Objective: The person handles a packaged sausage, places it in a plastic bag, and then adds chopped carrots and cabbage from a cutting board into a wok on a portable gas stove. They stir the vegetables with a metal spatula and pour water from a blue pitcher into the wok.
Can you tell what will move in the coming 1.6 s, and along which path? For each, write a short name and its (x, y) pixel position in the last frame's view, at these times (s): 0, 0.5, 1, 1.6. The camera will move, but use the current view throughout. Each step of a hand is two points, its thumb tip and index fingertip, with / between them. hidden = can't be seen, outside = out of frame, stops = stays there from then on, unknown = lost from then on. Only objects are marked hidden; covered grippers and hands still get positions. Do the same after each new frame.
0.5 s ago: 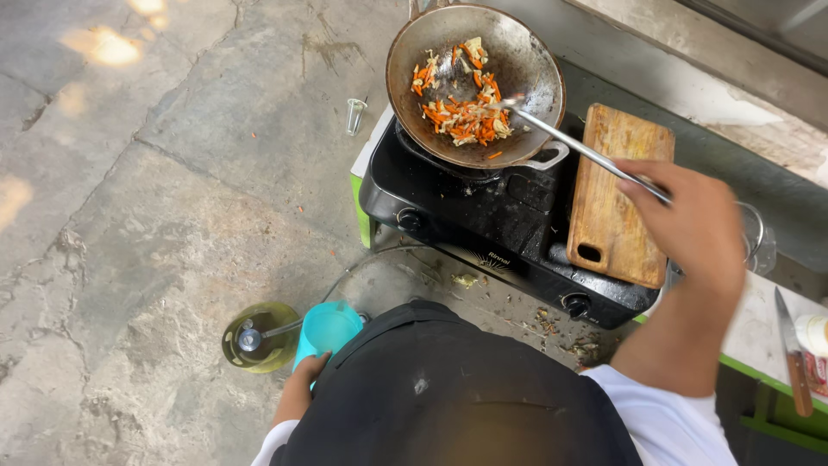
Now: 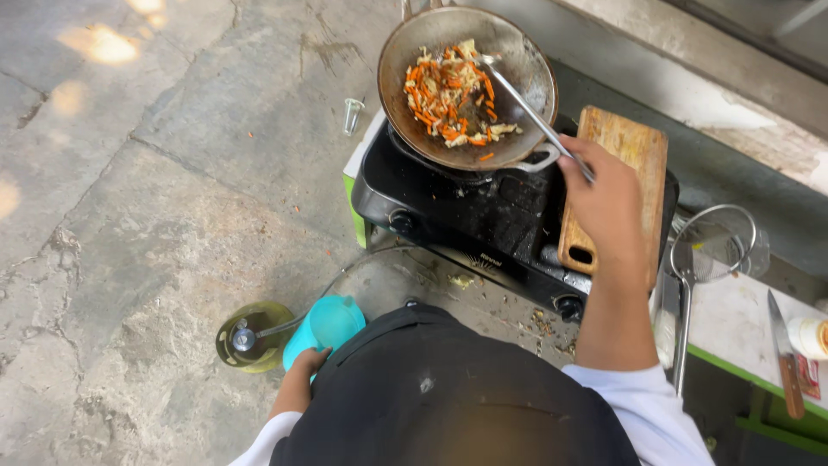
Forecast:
metal spatula: (528, 111) (517, 120) (527, 139) (538, 124)
right hand: (560, 165)/(562, 147) (542, 167)/(543, 144) (582, 197)/(571, 177) (570, 174)/(571, 149)

